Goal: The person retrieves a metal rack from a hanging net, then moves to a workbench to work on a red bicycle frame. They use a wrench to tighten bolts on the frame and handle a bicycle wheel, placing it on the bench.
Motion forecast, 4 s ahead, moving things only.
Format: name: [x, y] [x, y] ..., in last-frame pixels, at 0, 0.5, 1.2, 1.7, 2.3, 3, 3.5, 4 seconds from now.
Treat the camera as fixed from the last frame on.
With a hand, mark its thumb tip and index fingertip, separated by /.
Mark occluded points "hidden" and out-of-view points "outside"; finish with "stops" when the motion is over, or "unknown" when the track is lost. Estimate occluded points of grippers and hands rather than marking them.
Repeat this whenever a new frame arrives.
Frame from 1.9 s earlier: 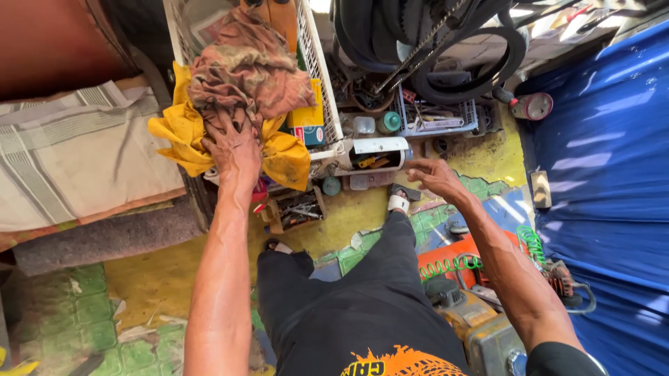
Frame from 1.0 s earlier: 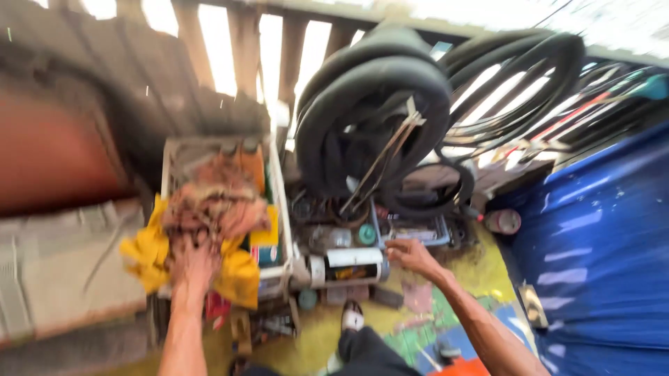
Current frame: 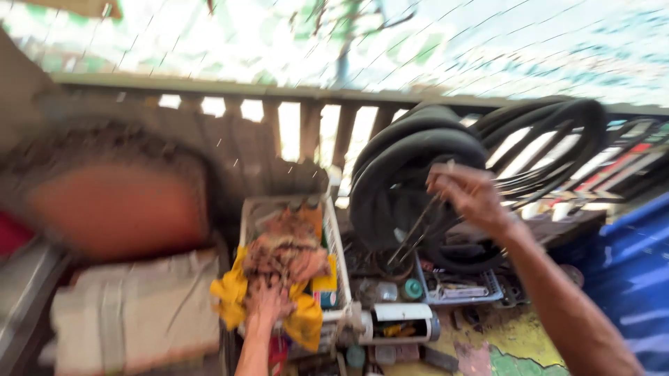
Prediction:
left hand: [303, 303]/[280, 271] [295, 297]/[273, 263] [300, 140]/[286, 151] [295, 60]/[263, 49] [299, 66]/[281, 51] [303, 67]/[283, 51] [306, 66]/[287, 51] [306, 65]/[288, 48]
right hand: [439, 182]/[430, 176] [422, 116]/[413, 102] [454, 110]/[447, 95] [531, 186]/[530, 172] outside outside outside outside

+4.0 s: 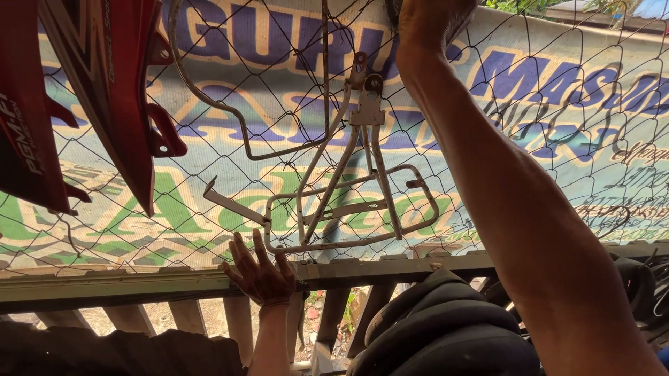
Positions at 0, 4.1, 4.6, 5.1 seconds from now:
left hand: [277, 250]/[254, 230] [277, 249]/[242, 231] outside/[271, 332] outside
right hand: outside [538, 252]/[529, 241] outside/[516, 360] outside

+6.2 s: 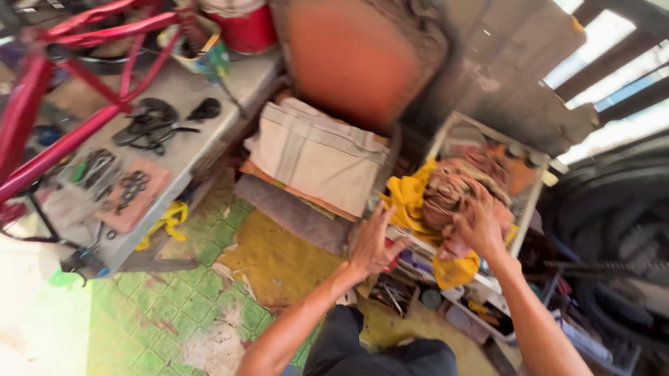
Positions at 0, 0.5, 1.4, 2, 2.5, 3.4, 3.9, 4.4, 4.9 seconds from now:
left hand: [408, 241]/[390, 206] [362, 249]/[343, 222] [285, 303]/[264, 284] [194, 288]/[182, 276] [147, 289]/[141, 284] [136, 240]/[119, 250] [132, 264]/[122, 273] [138, 243]/[124, 250] [147, 222]/[136, 235]
right hand: [458, 214]/[469, 191] [435, 211]/[456, 182] [399, 248]/[415, 219] [283, 235]/[286, 211] [216, 234]/[217, 214] [167, 193]/[164, 180] [162, 209]/[138, 182] [166, 212]/[129, 189] [158, 218]/[128, 191]

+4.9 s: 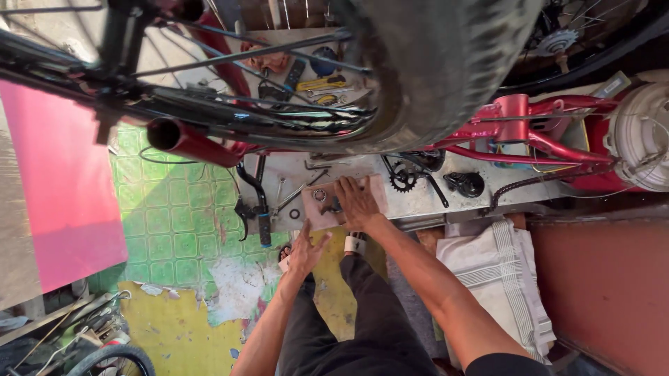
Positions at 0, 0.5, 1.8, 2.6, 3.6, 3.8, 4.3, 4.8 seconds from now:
small black ring: [295, 213] [295, 213] [292, 212] [389, 213] [390, 210] stops
left hand: [332, 233]/[305, 216] [337, 232]/[313, 213] [298, 249]/[290, 232] [323, 227]/[314, 208] [298, 208]/[288, 196] [290, 202]/[278, 195] [297, 205]/[291, 192] [290, 196]/[290, 188]
right hand: [338, 227]/[338, 179] [346, 227]/[346, 178] [295, 219]/[290, 209] [382, 210]/[383, 203] [386, 210]/[388, 201] [390, 215]/[392, 204] [397, 218]/[398, 208] [383, 206]/[383, 194]

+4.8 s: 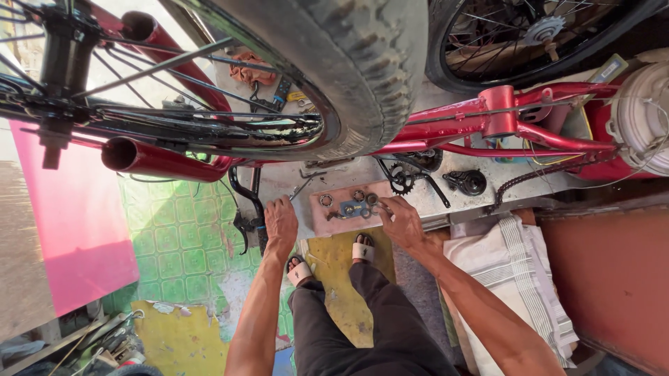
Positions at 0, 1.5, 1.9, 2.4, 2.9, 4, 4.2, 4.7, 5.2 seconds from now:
left hand: [287, 206]/[287, 199] [316, 165]/[321, 150] [308, 164]/[313, 150] [326, 157]/[325, 141] [297, 164]/[297, 154] [272, 252]/[269, 249] [271, 258]/[269, 254] [276, 262]/[272, 259] [275, 265]/[271, 261]
right hand: [381, 210]/[380, 198] [422, 238]/[424, 228] [419, 236]/[421, 226] [413, 234]/[413, 225] [375, 218]/[377, 207] [294, 200]/[300, 180] [301, 193]/[299, 182] [307, 186]/[306, 188] [304, 193]/[302, 185]

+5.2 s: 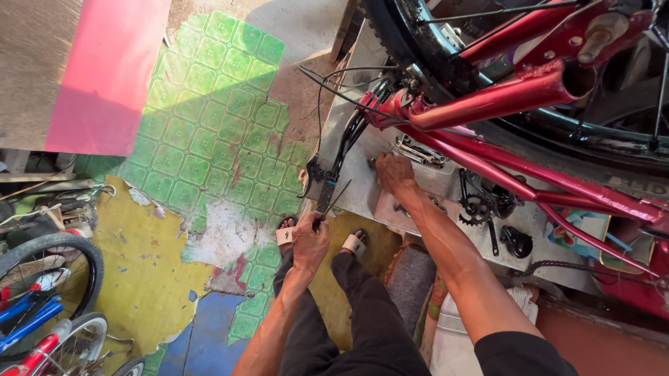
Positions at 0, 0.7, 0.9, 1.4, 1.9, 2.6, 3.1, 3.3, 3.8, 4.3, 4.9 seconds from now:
thin dark-handled screwdriver: [333, 203] [338, 202] [342, 202] [343, 203] [342, 203] [342, 202] [344, 202] [345, 202] [348, 205] [350, 201] [352, 195]
open-ended silver spanner: hidden hidden hidden [402, 151] [387, 155] [392, 156] [410, 163] stops
left hand: [324, 221]/[320, 215] [329, 220]/[326, 216] [332, 220]/[328, 215] [333, 221]/[329, 217] [332, 221]/[328, 217] [333, 220]/[329, 215] [334, 220]/[330, 216] [335, 222]/[331, 217] [340, 223]/[334, 218] [344, 220]/[338, 213] [355, 210]/[360, 208]
right hand: [378, 171]/[382, 162] [388, 168]/[388, 162] [418, 157]/[417, 145] [412, 165]/[414, 163] [400, 172]/[398, 171] [392, 162]/[393, 157] [403, 166]/[400, 158] [418, 153]/[418, 140] [423, 157]/[415, 135] [440, 150]/[441, 141] [425, 194]/[425, 188]

